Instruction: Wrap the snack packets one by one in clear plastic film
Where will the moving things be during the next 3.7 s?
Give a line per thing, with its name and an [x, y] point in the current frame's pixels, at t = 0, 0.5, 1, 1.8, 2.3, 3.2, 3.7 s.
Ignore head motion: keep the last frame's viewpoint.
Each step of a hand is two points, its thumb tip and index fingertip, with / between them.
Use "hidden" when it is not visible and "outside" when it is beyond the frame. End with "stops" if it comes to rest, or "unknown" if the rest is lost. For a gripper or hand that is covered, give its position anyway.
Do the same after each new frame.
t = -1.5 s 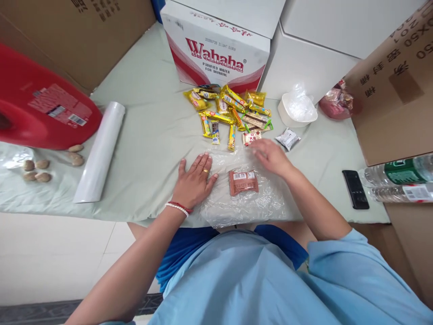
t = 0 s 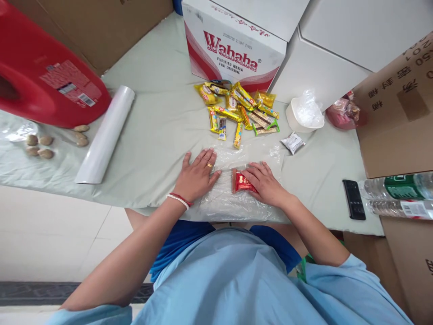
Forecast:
clear plastic film sheet: [237, 191] [237, 191] [237, 191] [237, 191] [243, 183] [240, 172] [240, 167]
left hand: [219, 171]/[219, 153] [219, 171]/[219, 152] [220, 171]/[217, 154] [215, 168]/[213, 149] [212, 219]/[221, 213] [208, 158]/[208, 154] [246, 187]/[254, 179]
right hand: [248, 189]/[239, 172] [248, 185]/[240, 169] [245, 187]/[240, 168] [246, 187]/[241, 172] [269, 218]/[265, 206] [273, 169]/[270, 171] [246, 149]/[248, 139]

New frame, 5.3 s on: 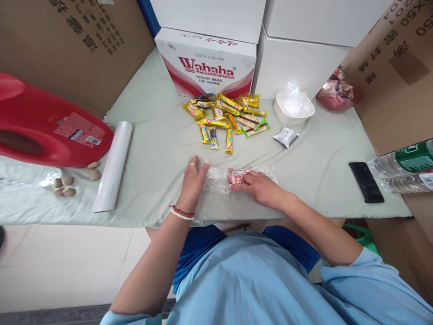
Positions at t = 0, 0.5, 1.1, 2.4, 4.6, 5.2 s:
red and white snack packet: [238, 179] [237, 178] [238, 174] [251, 175] hidden hidden
clear plastic film sheet: [237, 179] [246, 177] [249, 175] [252, 175] hidden hidden
clear plastic film sheet: hidden hidden hidden hidden [293, 100] [281, 146]
right hand: [248, 188]/[229, 187] [245, 188]/[234, 190] [263, 169]/[264, 160] [259, 171]/[255, 178] [300, 97]/[302, 97] [280, 148]/[281, 150]

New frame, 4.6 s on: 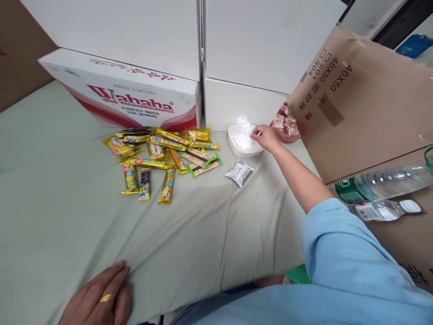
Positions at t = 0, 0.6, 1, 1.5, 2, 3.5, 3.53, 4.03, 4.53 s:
clear plastic film sheet: [246, 135] [232, 192] [187, 251] [187, 258] [187, 261] [167, 255] [166, 256] [179, 251] [154, 280]
left hand: [130, 282]/[132, 269] [141, 290]/[148, 286] [180, 285]/[174, 273] [181, 284]/[185, 278] [153, 276]/[155, 273] [130, 292]/[130, 288] [130, 293]/[131, 288] [107, 284]/[105, 284] [73, 260]/[105, 260]
right hand: [252, 134]/[254, 133] [220, 207]/[227, 203] [185, 270]/[195, 266] [178, 291]/[186, 272] [199, 270]/[206, 258] [180, 284]/[194, 250] [175, 290]/[190, 251] [219, 253]/[229, 244] outside

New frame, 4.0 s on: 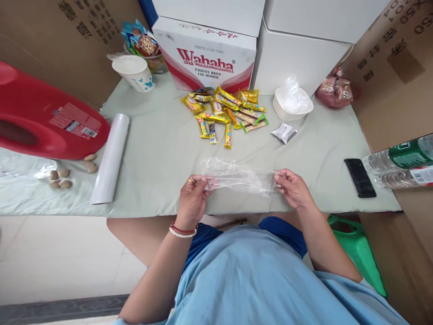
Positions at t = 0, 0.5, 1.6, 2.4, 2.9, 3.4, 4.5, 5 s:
clear plastic film sheet: [238, 178] [229, 186] [230, 185] [239, 175] [243, 173] stops
white paper cup with blue print: [135, 73] [135, 73] [135, 73] [135, 73] [135, 73] hidden [237, 145] [238, 148]
crumpled wad of plastic film: hidden hidden hidden hidden hidden hidden [232, 153] [243, 141]
left hand: [209, 177]/[203, 181] [190, 161]/[197, 172] [193, 156]/[190, 160] [215, 166]/[218, 155] [148, 91]/[140, 82] unknown
right hand: [273, 176]/[276, 177] [271, 207]/[265, 218] [255, 158]/[255, 159] [230, 223]/[217, 211] [218, 187]/[211, 183] [218, 185]/[212, 183] [239, 159]/[236, 151] [248, 144]/[241, 136]

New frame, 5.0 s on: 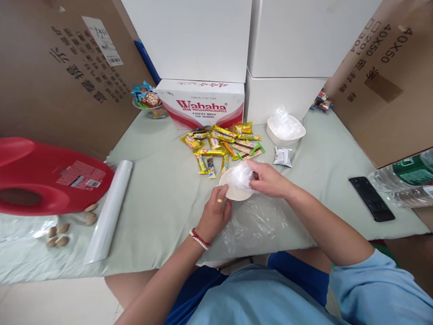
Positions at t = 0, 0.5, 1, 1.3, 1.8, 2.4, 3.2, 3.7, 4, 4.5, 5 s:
white paper cup with blue print: [236, 184] [235, 182] [238, 181] [238, 181] [259, 169] [344, 88] [332, 115] stops
crumpled wad of plastic film: [242, 175] [288, 116] [286, 125] [287, 119] stops
clear plastic bowl: [152, 107] [152, 107] [152, 107] [152, 107] [152, 107] [152, 107] [152, 107] [153, 114] [154, 118] [191, 148] [213, 114]
bunch of assorted snack packets: [146, 96] [146, 96] [146, 96] [146, 96] [146, 96] [146, 96] [146, 96] [147, 104] [148, 109] [178, 139] [242, 142]
left hand: [227, 199]/[231, 188] [233, 197]/[237, 194] [235, 195]/[240, 193] [233, 196]/[240, 191] [221, 212]/[228, 204] [226, 219]/[229, 198] [187, 181]/[192, 180] unknown
right hand: [247, 179]/[239, 172] [295, 109]/[300, 106] [290, 116]/[295, 113] [274, 144]/[269, 137] [276, 181]/[268, 182] [349, 87]/[352, 85] [239, 234]/[227, 220] [239, 225]/[229, 221] [241, 224]/[228, 220] [238, 225]/[229, 220] [238, 224]/[229, 219]

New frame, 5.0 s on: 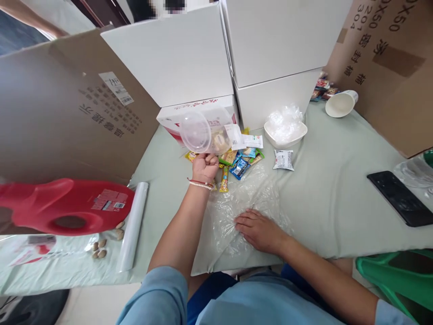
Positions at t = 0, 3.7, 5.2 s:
white paper cup with blue print: [342, 104] [342, 104] [334, 91]
clear plastic bowl: [204, 132] [325, 85] [325, 85]
bunch of assorted snack packets: [238, 152] [230, 157] [230, 157]
left hand: [209, 151]/[201, 155] [231, 227]/[233, 207] unknown
right hand: [241, 235]/[233, 230] [320, 107]/[315, 108] [341, 95]/[348, 92]

